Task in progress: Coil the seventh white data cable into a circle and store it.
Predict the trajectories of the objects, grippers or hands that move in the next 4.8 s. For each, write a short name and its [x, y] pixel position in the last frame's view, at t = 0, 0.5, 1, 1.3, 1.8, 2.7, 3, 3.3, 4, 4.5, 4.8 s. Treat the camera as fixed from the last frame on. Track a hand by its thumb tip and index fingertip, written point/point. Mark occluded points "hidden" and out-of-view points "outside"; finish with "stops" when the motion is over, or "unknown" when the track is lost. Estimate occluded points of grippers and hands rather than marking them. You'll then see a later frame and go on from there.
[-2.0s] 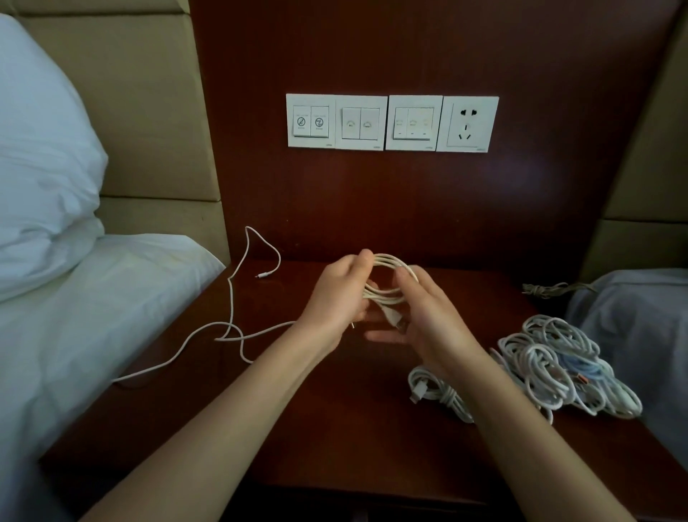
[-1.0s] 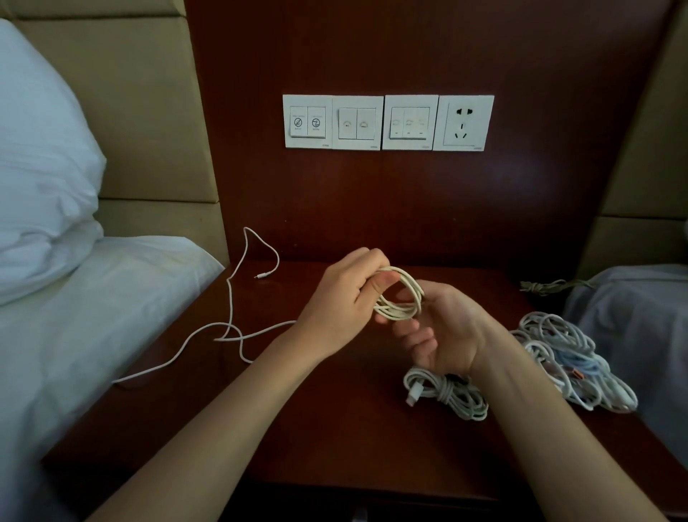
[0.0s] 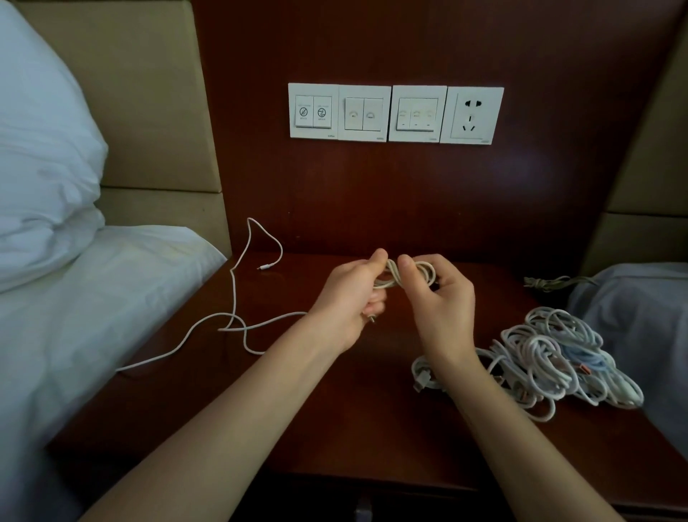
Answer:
coiled off-white data cable: [400, 274] [419, 280] [394, 288] [382, 266] [402, 256] [392, 277] [379, 268] [383, 269] [383, 279] [388, 286] [384, 275]
left hand: [384, 253]/[394, 269] [390, 280]/[384, 287] [372, 264]/[369, 275] [370, 273]/[378, 268] [380, 245]/[398, 280] [385, 248]/[402, 292] [362, 242]/[382, 281] [366, 239]/[386, 281] [372, 263]/[386, 274] [400, 268]/[387, 286] [387, 260]/[371, 282]
right hand: [404, 256]/[397, 273] [427, 259]/[425, 285] [396, 262]/[409, 294] [388, 247]/[393, 275] [417, 243]/[416, 270] [396, 263]/[398, 272] [398, 255]/[379, 262] [398, 247]/[377, 264] [394, 263]/[398, 283] [364, 312]/[372, 321] [371, 281]/[374, 272]

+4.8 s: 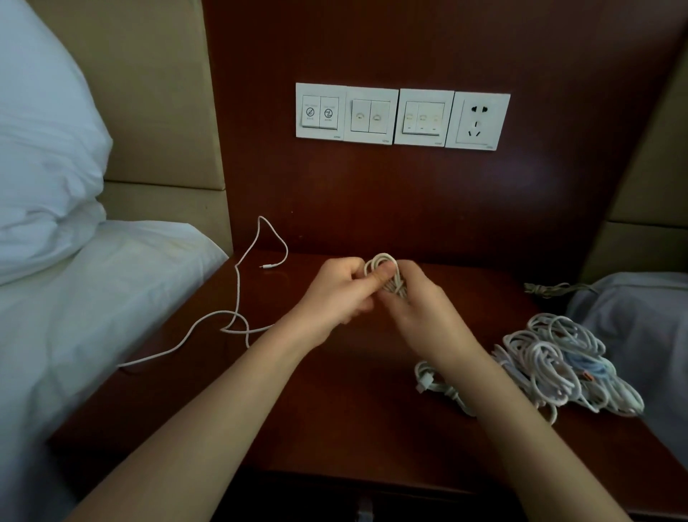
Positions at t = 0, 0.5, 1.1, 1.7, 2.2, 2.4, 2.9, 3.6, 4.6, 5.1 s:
coiled off-white data cable: [389, 278] [411, 277] [419, 294] [406, 304] [389, 301] [398, 294] [418, 272] [400, 277] [415, 298] [436, 294]
left hand: [392, 262]/[376, 284] [394, 298]/[397, 287] [418, 279]/[417, 282] [406, 259]/[412, 273] [407, 264]/[406, 288] [412, 264]/[411, 280] [392, 255]/[408, 258] [401, 268]/[403, 274] [406, 273]/[422, 287] [411, 268]/[425, 273]
right hand: [376, 283]/[379, 274] [396, 280]/[388, 286] [409, 288]/[402, 298] [430, 248]/[373, 314] [383, 276]/[370, 303] [400, 278]/[383, 292] [422, 267]/[409, 260] [397, 267]/[391, 276] [418, 274]/[393, 287] [432, 263]/[402, 271]

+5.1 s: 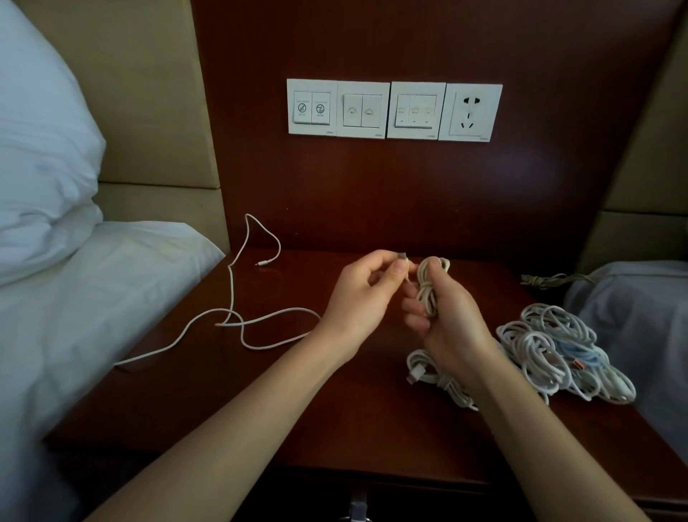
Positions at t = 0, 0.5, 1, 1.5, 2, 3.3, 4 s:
coiled off-white data cable: [428, 286] [420, 293] [419, 293] [416, 299] [411, 291] [423, 307] [432, 296]
left hand: [402, 261]/[417, 265] [403, 267]/[419, 256] [403, 271]/[406, 270] [410, 279]/[420, 274] [402, 281]/[390, 260] [406, 292]/[396, 283] [406, 293]/[417, 293]
right hand: [424, 256]/[393, 265] [419, 262]/[392, 267] [421, 261]/[398, 260] [419, 263]/[395, 274] [406, 262]/[393, 274] [410, 279]/[397, 283] [448, 271]/[445, 267]

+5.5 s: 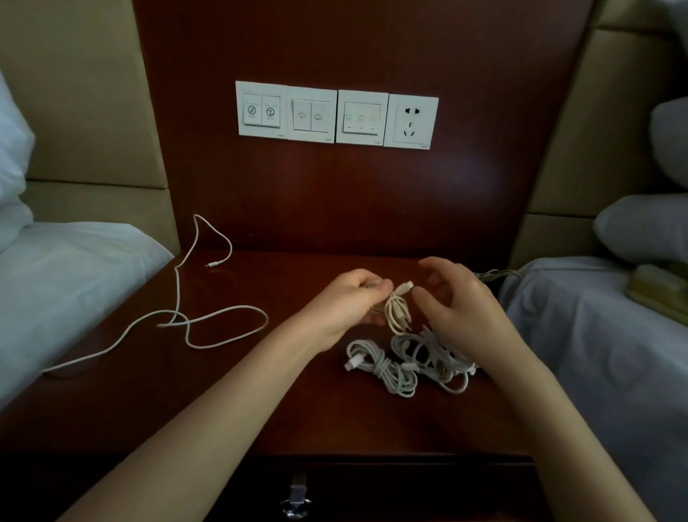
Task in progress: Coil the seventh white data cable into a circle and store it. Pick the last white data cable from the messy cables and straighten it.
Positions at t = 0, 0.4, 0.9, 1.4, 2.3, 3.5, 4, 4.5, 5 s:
coiled off-white data cable: [397, 308] [402, 351] [388, 337] [388, 337] [388, 337] hidden hidden hidden hidden
thin white data cable: [177, 313] [177, 313] [177, 313] [177, 313] [184, 302] [284, 323] [306, 338] [309, 325] [351, 288]
left hand: [394, 283]/[394, 288] [398, 311]/[400, 316] [371, 293]/[378, 299] [239, 274]/[242, 266] [238, 266]/[236, 270] [318, 237]/[327, 243] [325, 235]/[348, 251] [335, 259]/[343, 279] [352, 286]/[350, 299]
right hand: [409, 286]/[412, 261] [390, 314]/[383, 304] [371, 302]/[366, 271] [278, 313]/[276, 271] [267, 308]/[259, 282] [321, 244]/[305, 236] [332, 231]/[320, 229] [360, 224]/[330, 215] [372, 237]/[346, 232]

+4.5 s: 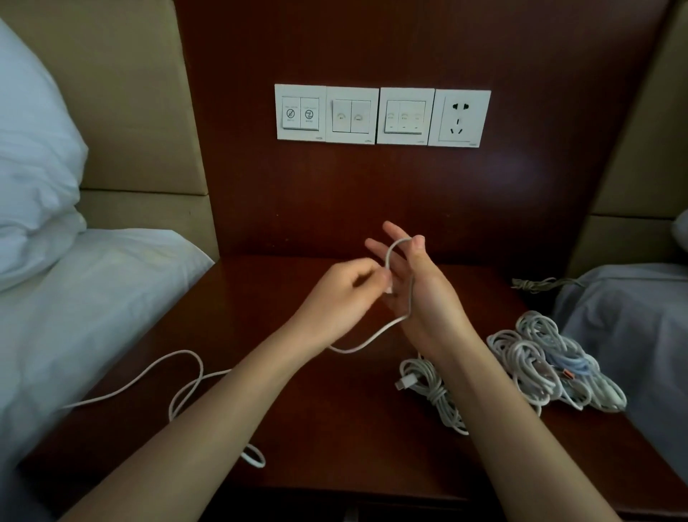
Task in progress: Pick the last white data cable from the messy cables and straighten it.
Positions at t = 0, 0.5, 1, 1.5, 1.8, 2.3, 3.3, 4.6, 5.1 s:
thin white data cable: [360, 346] [405, 306] [386, 284] [384, 292] [386, 292] [367, 303] [417, 275] [410, 321] [384, 323]
left hand: [384, 271]/[393, 294] [405, 303]/[403, 316] [385, 271]/[391, 256] [388, 284]/[390, 288] [391, 279]/[383, 290] [394, 278]/[388, 295] [395, 293]/[410, 292] [413, 316]/[390, 298] [389, 292]/[393, 293]
right hand: [412, 233]/[379, 224] [423, 246]/[395, 241] [391, 249]/[344, 275] [354, 301]/[341, 300] [351, 301]/[340, 318] [353, 295]/[336, 313] [456, 249]/[418, 240] [415, 255]/[400, 288] [365, 291]/[356, 310]

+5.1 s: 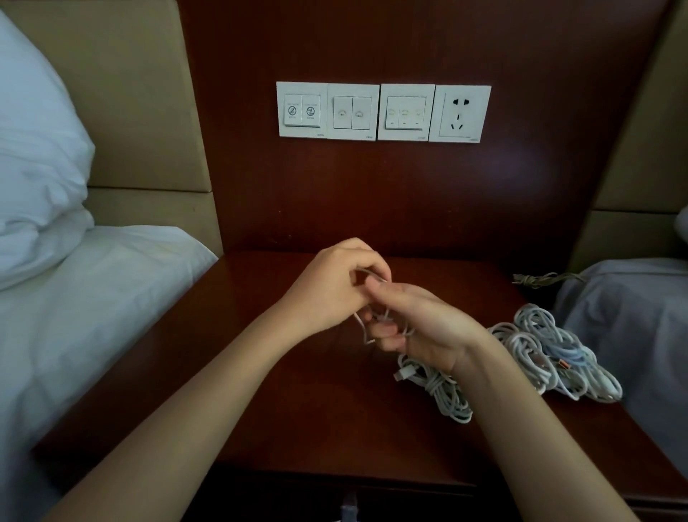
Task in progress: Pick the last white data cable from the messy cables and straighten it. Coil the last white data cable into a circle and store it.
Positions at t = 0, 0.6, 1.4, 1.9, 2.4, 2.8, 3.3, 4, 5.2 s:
thin white data cable: [382, 314] [375, 296] [414, 274] [431, 281] [426, 288] [420, 297] [422, 296] [385, 295] [442, 283]
left hand: [388, 285]/[392, 286] [364, 265]/[371, 270] [382, 268]/[383, 265] [343, 279]/[361, 286] [393, 290]/[386, 297] [393, 297]/[383, 304] [398, 293]/[393, 303] [387, 290]/[358, 310] [398, 309]/[408, 297]
right hand: [364, 283]/[355, 302] [378, 257]/[343, 284] [447, 239]/[397, 231] [474, 240]/[439, 239] [410, 254]/[425, 247] [459, 232]/[439, 243] [433, 247]/[411, 258] [357, 302]/[363, 314] [472, 248]/[436, 242]

